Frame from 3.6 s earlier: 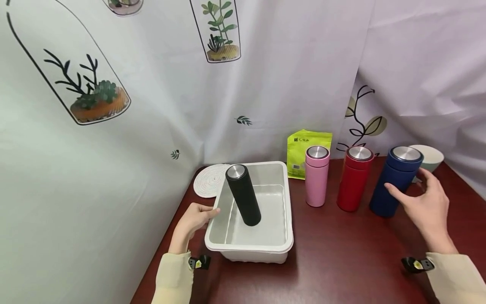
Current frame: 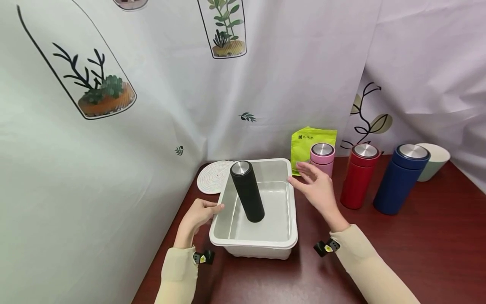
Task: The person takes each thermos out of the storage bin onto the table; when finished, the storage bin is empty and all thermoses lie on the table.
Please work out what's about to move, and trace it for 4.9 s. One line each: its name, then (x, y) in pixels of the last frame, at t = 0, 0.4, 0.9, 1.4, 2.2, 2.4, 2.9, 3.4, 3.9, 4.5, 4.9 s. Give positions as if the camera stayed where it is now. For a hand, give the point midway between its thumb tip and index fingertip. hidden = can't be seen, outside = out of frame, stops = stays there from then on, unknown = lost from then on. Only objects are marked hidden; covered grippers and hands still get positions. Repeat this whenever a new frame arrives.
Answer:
black thermos with steel lid: (248, 192) (248, 192) (248, 192) (248, 192) (247, 192) (248, 192) (247, 195) (248, 189) (249, 188) (255, 180) (262, 178)
right hand: (291, 172) (281, 174) (267, 178) (256, 181) (244, 185) (244, 187) (241, 192) (243, 185) (243, 183) (250, 177) (258, 175)

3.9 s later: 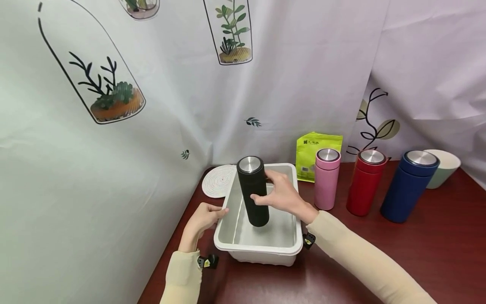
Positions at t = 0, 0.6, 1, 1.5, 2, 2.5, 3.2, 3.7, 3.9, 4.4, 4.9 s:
black thermos with steel lid: (254, 192) (260, 184) (267, 182) (285, 178) (309, 176) (326, 180) (343, 188) (358, 193) (364, 195) (377, 197) (389, 198)
right hand: (248, 187) (256, 181) (263, 179) (285, 176) (311, 173) (329, 179) (347, 187) (362, 194) (368, 195) (381, 193) (396, 195)

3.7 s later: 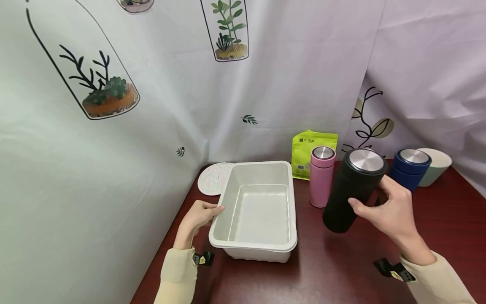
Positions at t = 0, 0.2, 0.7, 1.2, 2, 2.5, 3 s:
black thermos with steel lid: (352, 191) (358, 193) (370, 195) (382, 196) (415, 198) (436, 200) (448, 193)
right hand: (356, 192) (363, 193) (375, 191) (389, 193) (424, 197) (441, 192) (454, 190)

